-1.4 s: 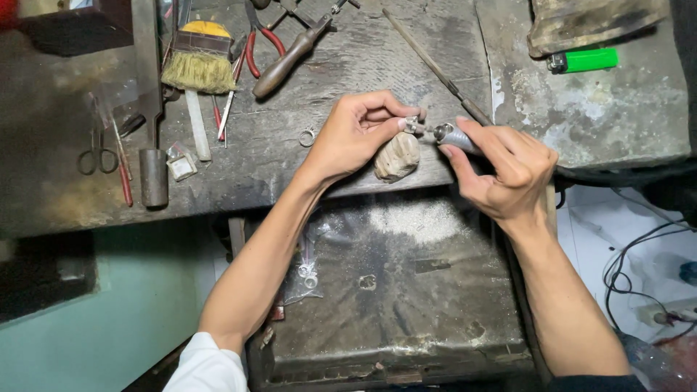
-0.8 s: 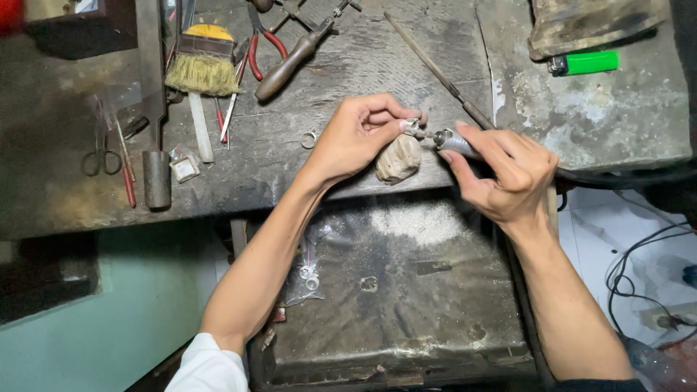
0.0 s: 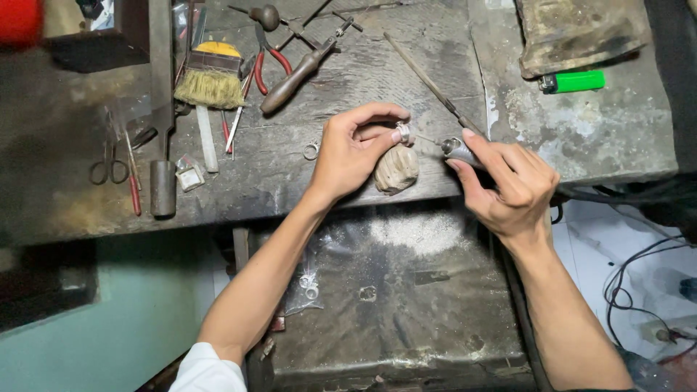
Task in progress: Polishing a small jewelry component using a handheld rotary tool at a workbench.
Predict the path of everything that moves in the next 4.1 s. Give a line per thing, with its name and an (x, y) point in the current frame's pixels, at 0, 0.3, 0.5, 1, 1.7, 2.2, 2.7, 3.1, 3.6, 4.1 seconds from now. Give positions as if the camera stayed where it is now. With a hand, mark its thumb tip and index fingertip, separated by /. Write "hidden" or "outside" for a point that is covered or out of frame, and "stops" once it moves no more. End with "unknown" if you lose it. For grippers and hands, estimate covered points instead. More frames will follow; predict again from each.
left hand: (401, 132)/(406, 109) (398, 134)/(404, 115) (400, 135)/(406, 117) (401, 139)/(412, 126) stops

